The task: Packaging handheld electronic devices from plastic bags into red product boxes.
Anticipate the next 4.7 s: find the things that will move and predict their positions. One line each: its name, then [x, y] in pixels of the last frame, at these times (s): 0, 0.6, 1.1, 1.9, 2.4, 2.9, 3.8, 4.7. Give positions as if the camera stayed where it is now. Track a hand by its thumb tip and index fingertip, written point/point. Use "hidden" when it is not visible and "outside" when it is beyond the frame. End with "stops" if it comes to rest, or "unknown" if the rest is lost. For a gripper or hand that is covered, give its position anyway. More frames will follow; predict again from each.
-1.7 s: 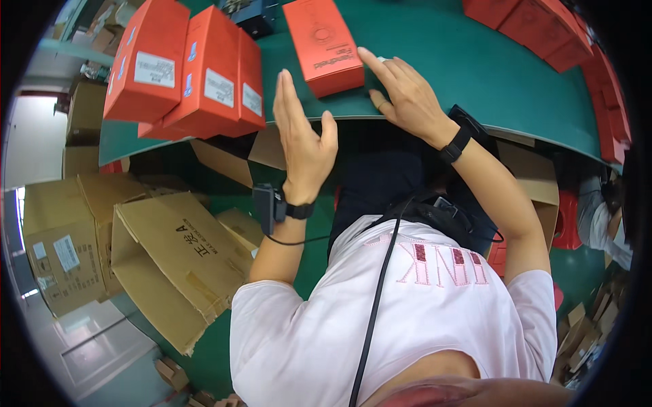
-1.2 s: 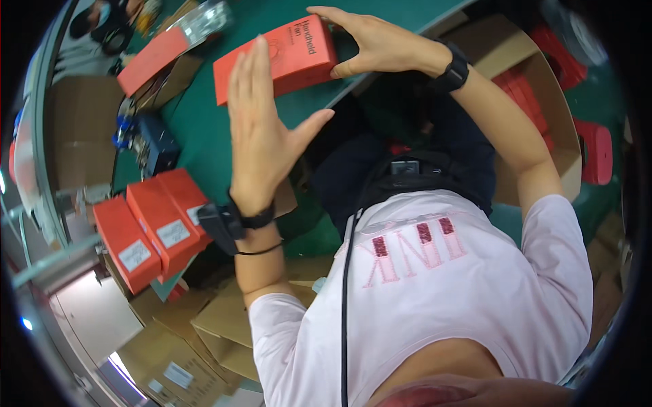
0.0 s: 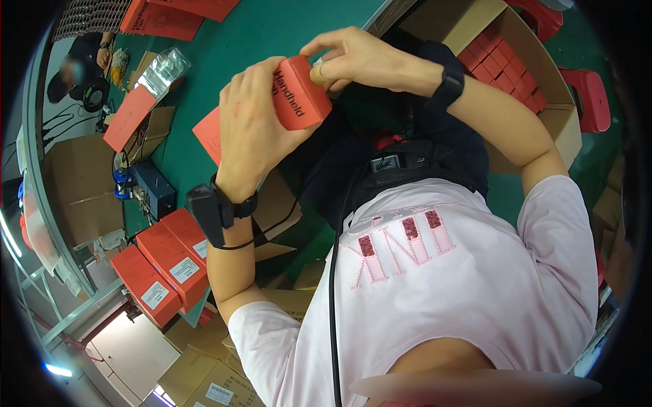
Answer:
left hand: [308, 117]/[284, 60] [313, 118]/[299, 66] [314, 128]/[297, 66] [292, 138]/[253, 72] [300, 146]/[262, 74] [259, 124]/[215, 77] [190, 39]/[141, 35] [119, 106]/[134, 86]
right hand: [309, 83]/[304, 56] [309, 108]/[302, 79] [320, 93]/[309, 84] [336, 106]/[299, 103] [314, 100]/[290, 89] outside/[286, 1] [134, 47]/[126, 32] [264, 121]/[248, 89]

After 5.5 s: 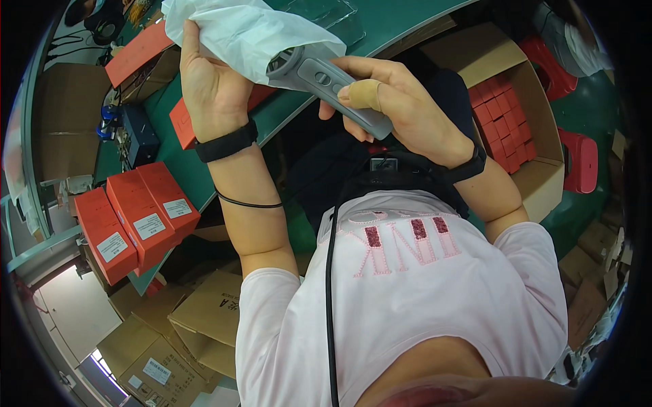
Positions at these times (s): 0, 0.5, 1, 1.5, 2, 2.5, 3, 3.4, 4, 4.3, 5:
left hand: [179, 30]/[204, 5] [173, 22]/outside [354, 23]/[325, 3] [329, 17]/outside [308, 51]/[303, 22] [298, 105]/[287, 73] [270, 98]/[224, 54] [264, 93]/[223, 45] [303, 17]/outside [293, 2]/outside [223, 6]/outside
right hand: [344, 95]/[309, 76] [347, 94]/[312, 69] [356, 50]/[353, 10] [358, 55]/[356, 10] [360, 81]/[350, 37] [358, 127]/[320, 87] [288, 59]/[268, 43] outside/[345, 6] outside outside outside

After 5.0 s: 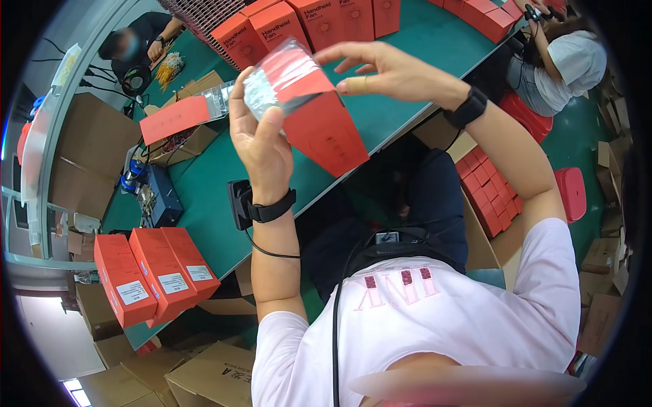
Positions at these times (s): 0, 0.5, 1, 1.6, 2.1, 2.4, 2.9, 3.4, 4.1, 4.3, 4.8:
left hand: [282, 109]/[252, 68] [296, 111]/[265, 65] [263, 101]/[260, 61] [266, 103]/[264, 58] [259, 101]/[263, 58] [279, 96]/[255, 46] [324, 115]/[311, 90] [362, 116]/[278, 94] [339, 141]/[274, 124] [279, 183]/[243, 169] [261, 229]/[246, 217]
right hand: [335, 83]/[311, 61] [331, 67]/[323, 59] [343, 93]/[329, 57] [349, 93]/[319, 64] [359, 87]/[346, 45] [369, 78]/[372, 26] [337, 101]/[352, 49] [322, 107]/[303, 88] [306, 122]/[280, 75] [246, 71]/[209, 37] [227, 38]/outside

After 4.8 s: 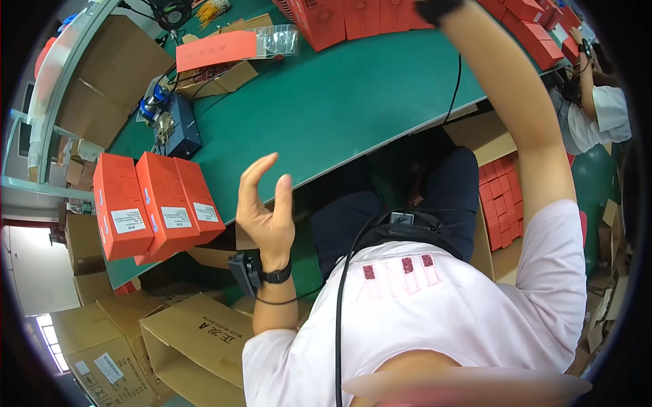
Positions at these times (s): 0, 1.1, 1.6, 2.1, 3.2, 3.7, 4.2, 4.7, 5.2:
left hand: [290, 174]/[277, 157] [203, 157]/[221, 135] [355, 143]/[341, 70] [370, 159]/[358, 97] [341, 172]/[340, 107] [343, 168]/[343, 98] [343, 174]/[353, 106] [294, 152]/[292, 88] [337, 117]/[324, 77]
right hand: outside [256, 227]/[245, 223] [382, 129]/[413, 86] [384, 126]/[377, 104] [412, 130]/[406, 93] [396, 158]/[376, 144] [385, 146]/[367, 128] [399, 80]/[394, 81] [384, 80]/[389, 83]

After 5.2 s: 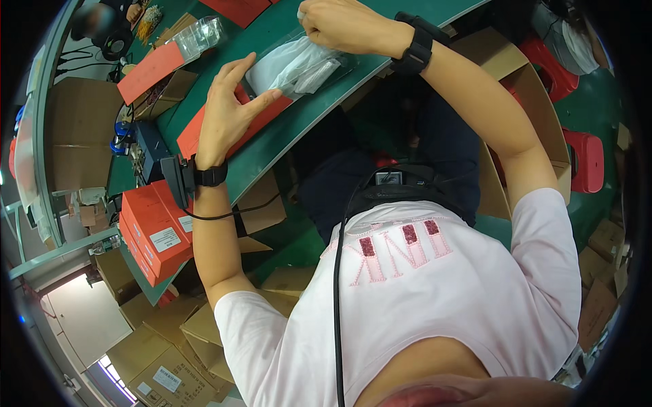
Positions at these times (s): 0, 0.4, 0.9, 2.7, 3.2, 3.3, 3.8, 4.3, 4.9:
left hand: [279, 94]/[254, 57] [270, 86]/[235, 43] [196, 97]/[204, 68] [250, 60]/[293, 37] [241, 73]/[271, 50] [237, 75]/[263, 54] [238, 81]/[260, 61] [222, 65]/[254, 39] [313, 49]/[324, 33]
right hand: [319, 35]/[328, 36] outside [324, 60]/[338, 29] [389, 115]/[365, 114] [376, 125]/[352, 113] [376, 128]/[351, 112] [378, 143]/[351, 109] [388, 136]/[360, 107] [385, 77]/[403, 11]

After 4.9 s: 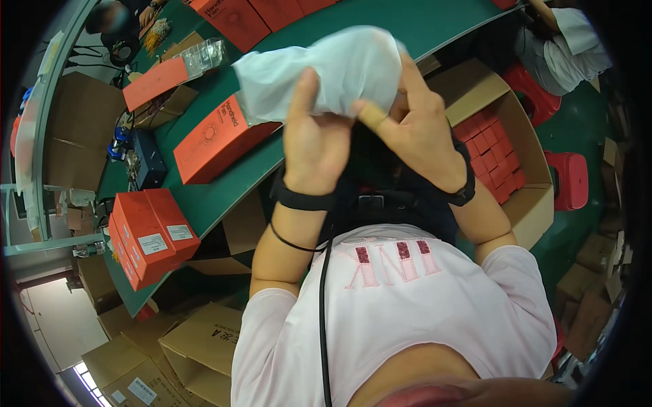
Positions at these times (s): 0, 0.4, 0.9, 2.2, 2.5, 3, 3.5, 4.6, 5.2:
left hand: [306, 72]/[317, 60] [284, 67]/[298, 52] [378, 139]/[369, 114] [264, 137]/[259, 91] [252, 142]/[221, 89] [253, 93]/[212, 58] [183, 67]/[159, 46] [218, 80]/[219, 62] [259, 121]/[205, 90]
right hand: [365, 97]/[383, 41] [360, 89]/[332, 49] [382, 150]/[372, 109] [305, 84]/[307, 74] [328, 51]/[345, 55] outside [204, 53]/outside [256, 70]/[235, 43] [231, 94]/[217, 31]

